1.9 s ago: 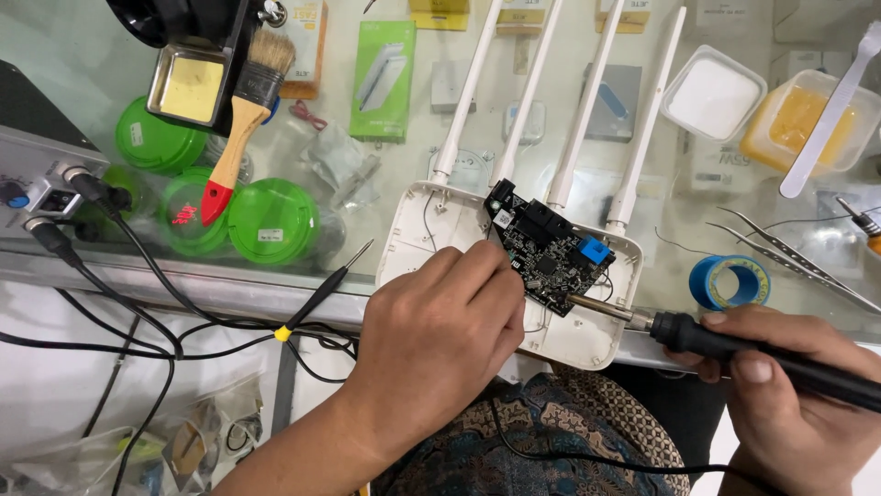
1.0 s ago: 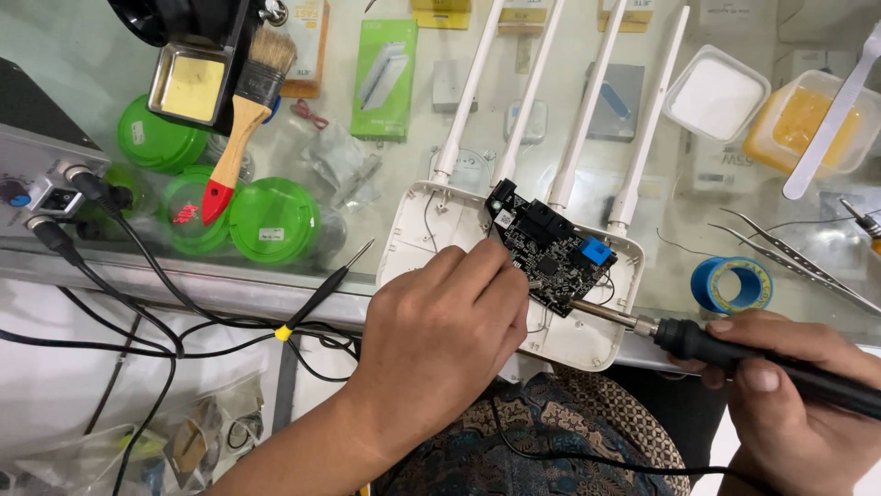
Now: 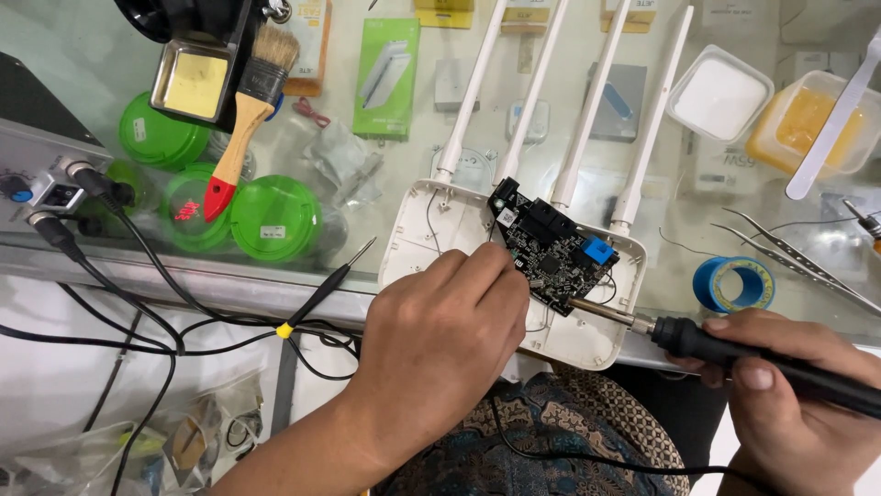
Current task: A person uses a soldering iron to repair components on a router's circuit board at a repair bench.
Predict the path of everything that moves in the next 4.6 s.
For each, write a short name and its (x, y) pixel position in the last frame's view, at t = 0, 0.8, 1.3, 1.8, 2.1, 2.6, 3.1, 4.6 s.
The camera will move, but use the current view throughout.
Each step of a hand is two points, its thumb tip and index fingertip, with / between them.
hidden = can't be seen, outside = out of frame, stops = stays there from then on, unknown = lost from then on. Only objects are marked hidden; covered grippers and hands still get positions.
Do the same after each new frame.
black-handled soldering iron: (731, 354) (726, 356) (724, 359) (720, 355) (696, 396) (689, 415) (668, 417) (657, 408)
left hand: (492, 277)/(496, 319) (510, 292)/(496, 303) (407, 273)/(407, 279) (384, 269)/(388, 276) (398, 273)/(402, 277) (450, 292)/(451, 286) (501, 298)/(508, 290) (499, 305)/(510, 291)
right hand: (745, 358)/(726, 323) (731, 362)/(712, 328) (737, 382)/(712, 338) (728, 373)/(707, 333) (690, 412)/(679, 368) (693, 441)/(681, 400) (673, 446)/(666, 407) (646, 430)/(649, 396)

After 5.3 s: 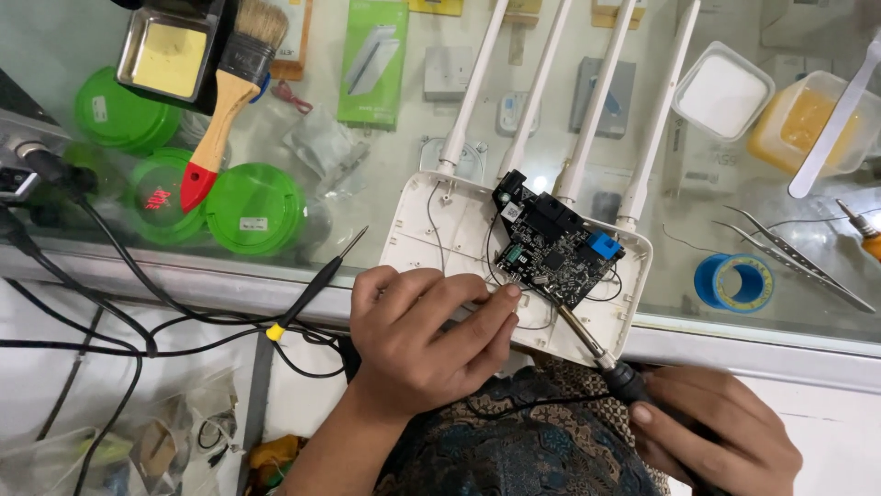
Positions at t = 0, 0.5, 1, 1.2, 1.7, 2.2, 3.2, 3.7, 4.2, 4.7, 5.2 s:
black-handled soldering iron: (650, 411) (662, 407) (667, 407) (668, 409) (716, 400) (731, 402) (719, 413) (717, 413) (704, 414) (705, 411) (697, 410)
left hand: (510, 305)/(518, 291) (509, 305)/(520, 294) (508, 307)/(520, 292) (507, 306)/(518, 295) (511, 306)/(516, 297) (515, 279)/(513, 296) (503, 270)/(508, 325) (499, 271)/(504, 329) (501, 276)/(502, 325) (507, 274)/(503, 317) (500, 271)/(508, 313)
right hand: (635, 431)/(637, 407) (652, 430)/(654, 397) (651, 427)/(653, 399) (651, 424)/(652, 397) (707, 426)/(702, 388) (730, 423)/(725, 386) (696, 423)/(690, 385) (690, 421)/(683, 384) (684, 421)/(680, 389) (685, 425)/(687, 391) (676, 422)/(678, 393)

